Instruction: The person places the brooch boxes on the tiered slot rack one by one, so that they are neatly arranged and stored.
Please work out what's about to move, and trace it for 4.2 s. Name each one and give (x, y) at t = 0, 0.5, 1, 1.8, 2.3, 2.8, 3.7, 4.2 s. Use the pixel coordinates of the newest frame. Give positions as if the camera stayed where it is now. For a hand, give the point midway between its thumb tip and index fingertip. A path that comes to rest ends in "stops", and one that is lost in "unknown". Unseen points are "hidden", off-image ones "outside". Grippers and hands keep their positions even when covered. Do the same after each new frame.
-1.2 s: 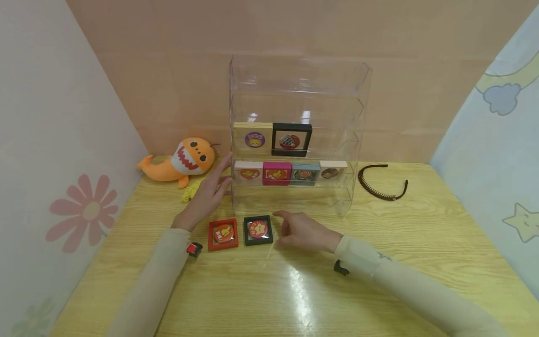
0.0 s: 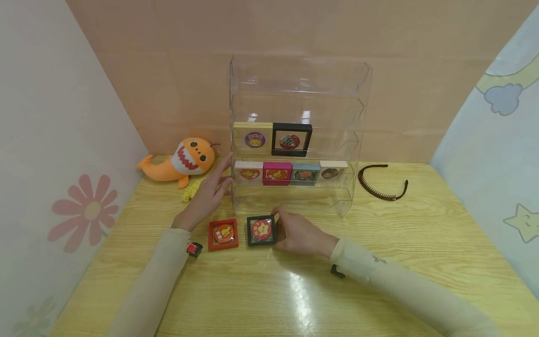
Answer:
black brooch box with red and yellow badge: (261, 230) (262, 235) (262, 235) (263, 236) (263, 235) (266, 214) (260, 194) (252, 199)
right hand: (276, 234) (278, 238) (275, 240) (277, 240) (277, 232) (281, 211) (274, 195) (265, 198)

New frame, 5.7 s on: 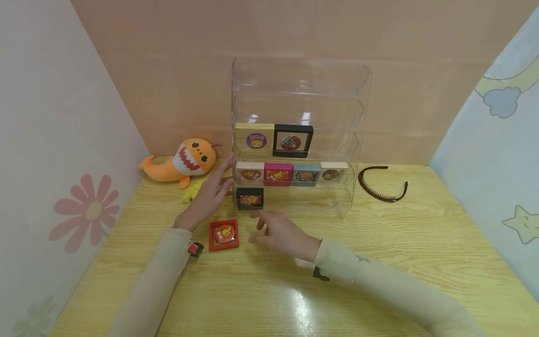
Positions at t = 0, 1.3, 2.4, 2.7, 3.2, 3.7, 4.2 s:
red brooch box: (224, 235) (224, 234) (234, 233) (237, 233) (267, 213) (282, 196) (277, 197)
right hand: (252, 230) (235, 233) (247, 233) (250, 229) (282, 212) (298, 197) (291, 198)

